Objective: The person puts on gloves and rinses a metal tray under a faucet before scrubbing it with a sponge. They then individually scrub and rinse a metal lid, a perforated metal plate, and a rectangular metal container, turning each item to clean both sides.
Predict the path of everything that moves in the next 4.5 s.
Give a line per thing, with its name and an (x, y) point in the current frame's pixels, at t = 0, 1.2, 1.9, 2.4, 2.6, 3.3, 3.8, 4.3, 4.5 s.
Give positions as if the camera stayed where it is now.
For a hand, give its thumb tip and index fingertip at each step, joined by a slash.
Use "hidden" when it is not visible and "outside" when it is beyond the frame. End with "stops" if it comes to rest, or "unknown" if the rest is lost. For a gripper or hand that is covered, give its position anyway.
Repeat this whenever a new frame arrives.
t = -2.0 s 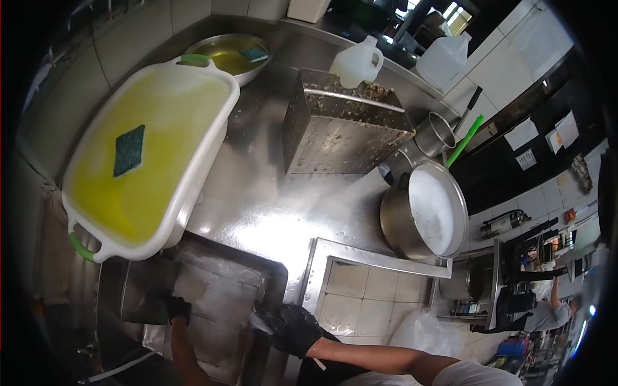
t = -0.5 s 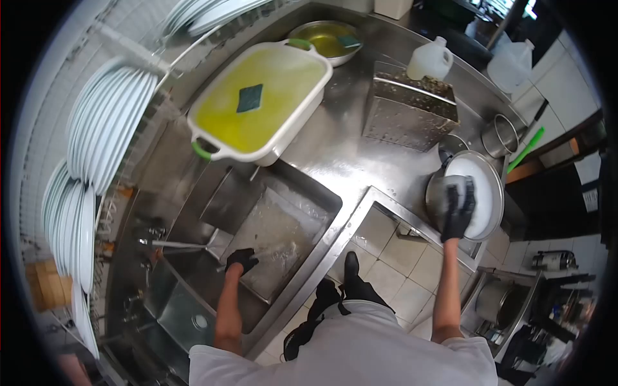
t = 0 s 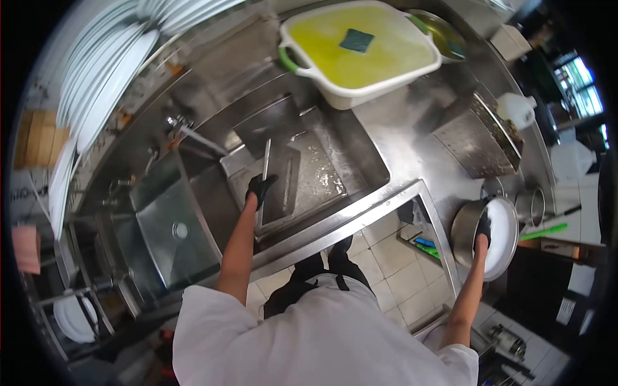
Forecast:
slotted metal plate: (277, 185) (253, 184) (249, 175) (255, 173) (268, 181) (278, 171) (291, 168) (279, 172) (270, 167)
soapy gray scouring pad: hidden (256, 142) (268, 177) (282, 185) (287, 184) (305, 178) (329, 171) (321, 168) (270, 176)
left hand: (276, 176)/(269, 177) (249, 178)/(245, 169) (241, 166)/(241, 161) (247, 166)/(249, 162) (269, 185)/(269, 179) (265, 202)/(261, 192) (255, 191)/(256, 187) (267, 191)/(268, 188) (268, 191)/(266, 190)
right hand: (484, 211)/(481, 210) (249, 142)/(256, 140) (261, 175)/(266, 173) (280, 180)/(284, 185) (293, 155)/(282, 156) (301, 175)/(301, 165) (321, 171)/(318, 165) (316, 170)/(325, 164) (264, 186)/(263, 172)

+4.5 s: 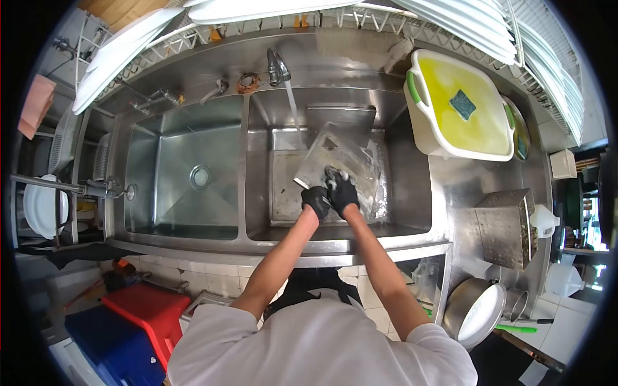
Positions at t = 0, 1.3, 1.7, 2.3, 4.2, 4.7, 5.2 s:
slotted metal plate: (337, 166) (307, 152) (308, 158) (311, 168) (301, 171) (311, 151) (319, 164)
soapy gray scouring pad: (337, 176) (303, 132) (335, 158) (352, 170) (311, 137) (334, 171) (342, 164)
left hand: (322, 187)/(322, 185) (288, 162)/(290, 158) (286, 163)/(285, 163) (289, 181)/(286, 181) (298, 185)/(304, 185) (307, 158)/(310, 162) (306, 163)/(297, 156)
right hand: (328, 182)/(332, 168) (296, 135)/(307, 127) (328, 157)/(334, 158) (346, 167)/(358, 171) (304, 135)/(300, 136) (331, 179)/(330, 171) (348, 170)/(339, 162)

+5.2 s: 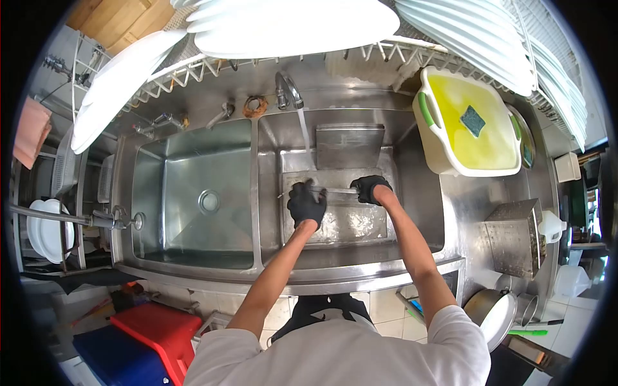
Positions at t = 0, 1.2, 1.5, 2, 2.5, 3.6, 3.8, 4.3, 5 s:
slotted metal plate: (333, 191) (327, 171) (325, 170) (315, 194) (318, 200) (327, 188) (332, 184) (323, 198) (350, 200)
soapy gray scouring pad: (355, 189) (420, 253) stops
left hand: (321, 191)/(311, 184) (307, 187)/(307, 180) (309, 187)/(311, 176) (309, 210)/(311, 203) (321, 217)/(319, 208) (333, 194)/(331, 188) (337, 191)/(336, 186) (331, 202)/(328, 196) (360, 202)/(359, 199)
right hand: (362, 195)/(352, 187) (416, 253)/(428, 238) (417, 250)/(430, 237) stops

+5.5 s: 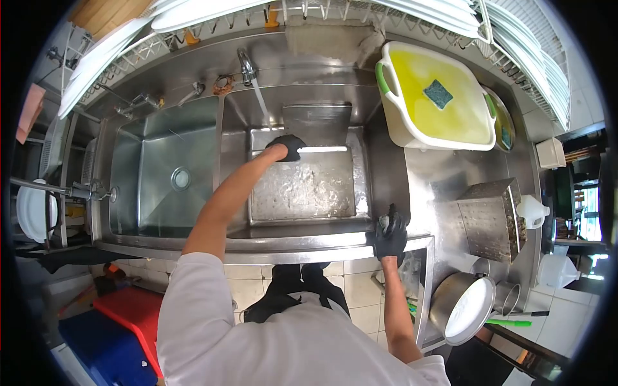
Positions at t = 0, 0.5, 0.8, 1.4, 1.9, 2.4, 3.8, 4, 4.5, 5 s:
slotted metal plate: (307, 151) (294, 133) (309, 125) (299, 119) stops
left hand: (298, 158)/(304, 148) (289, 131)/(289, 121) (298, 120)/(296, 111) (292, 192)/(288, 181) (277, 209)/(269, 207) (285, 211)/(279, 208) (303, 211)/(296, 210) (302, 210)/(296, 210) (278, 154)/(272, 154) (272, 154)/(267, 153)

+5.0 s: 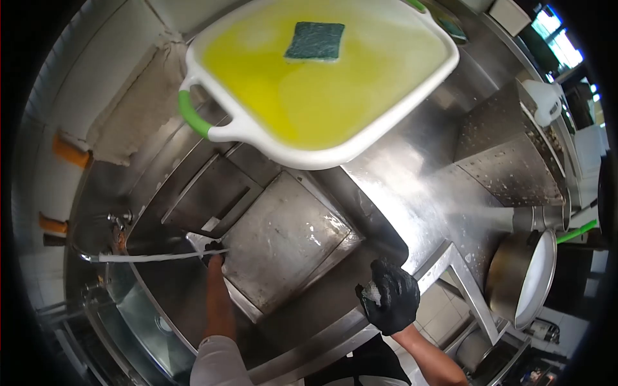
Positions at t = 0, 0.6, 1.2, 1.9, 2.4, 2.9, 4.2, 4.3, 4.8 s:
rectangular metal lid with handle: (284, 241) (284, 243) (279, 242) (262, 254) (251, 266) (255, 264) (251, 274) (250, 278) (246, 283)
soapy gray scouring pad: (372, 293) (371, 295) (373, 300) (390, 298) (528, 311) (520, 271) (265, 274) (279, 262) (300, 264)
left hand: (222, 243)/(217, 245) (243, 289)/(238, 284) (243, 297)/(236, 289) (240, 284)/(229, 277) (216, 269)/(207, 265) (194, 280)/(194, 279) (209, 297)/(204, 294) (205, 298)/(205, 298) (197, 296)/(192, 298)
right hand: (363, 290)/(377, 267) (366, 293)/(378, 268) (368, 301)/(381, 273) (381, 313)/(393, 285) (519, 318)/(541, 289) (507, 287)/(518, 267) (249, 278)/(265, 271) (265, 261)/(281, 257) (286, 265)/(289, 259)

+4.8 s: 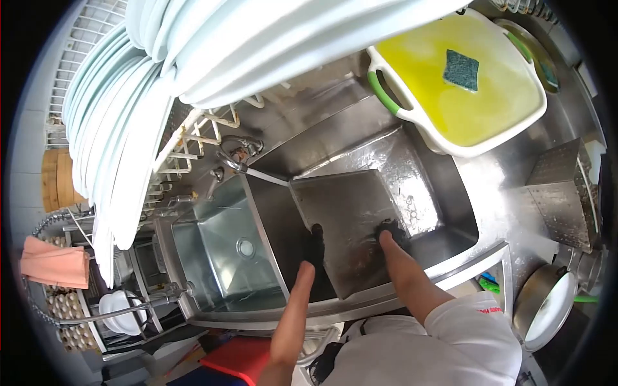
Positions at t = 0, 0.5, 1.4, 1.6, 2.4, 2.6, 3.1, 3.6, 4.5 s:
rectangular metal lid with handle: (348, 228) (350, 219) (361, 225) (365, 219) (350, 230) (344, 225) (337, 217) (336, 199) (348, 193)
soapy gray scouring pad: (388, 229) (344, 247) (377, 244) (368, 257) (409, 212) (378, 183) (353, 124) (400, 218) (368, 226)
left hand: (316, 224)/(304, 226) (321, 214)/(329, 207) (342, 223)/(352, 214) (354, 228)/(364, 223) (281, 198)/(291, 194) (275, 192)/(286, 195) (301, 179)/(297, 178) (292, 178)/(289, 177) (305, 197)/(292, 194)
right hand: (377, 226)/(380, 222) (342, 246)/(342, 230) (373, 238)/(374, 229) (365, 268)/(366, 247) (409, 231)/(394, 209) (380, 198)/(370, 183) (341, 127)/(349, 116) (397, 206)/(406, 209) (367, 219)/(380, 221)

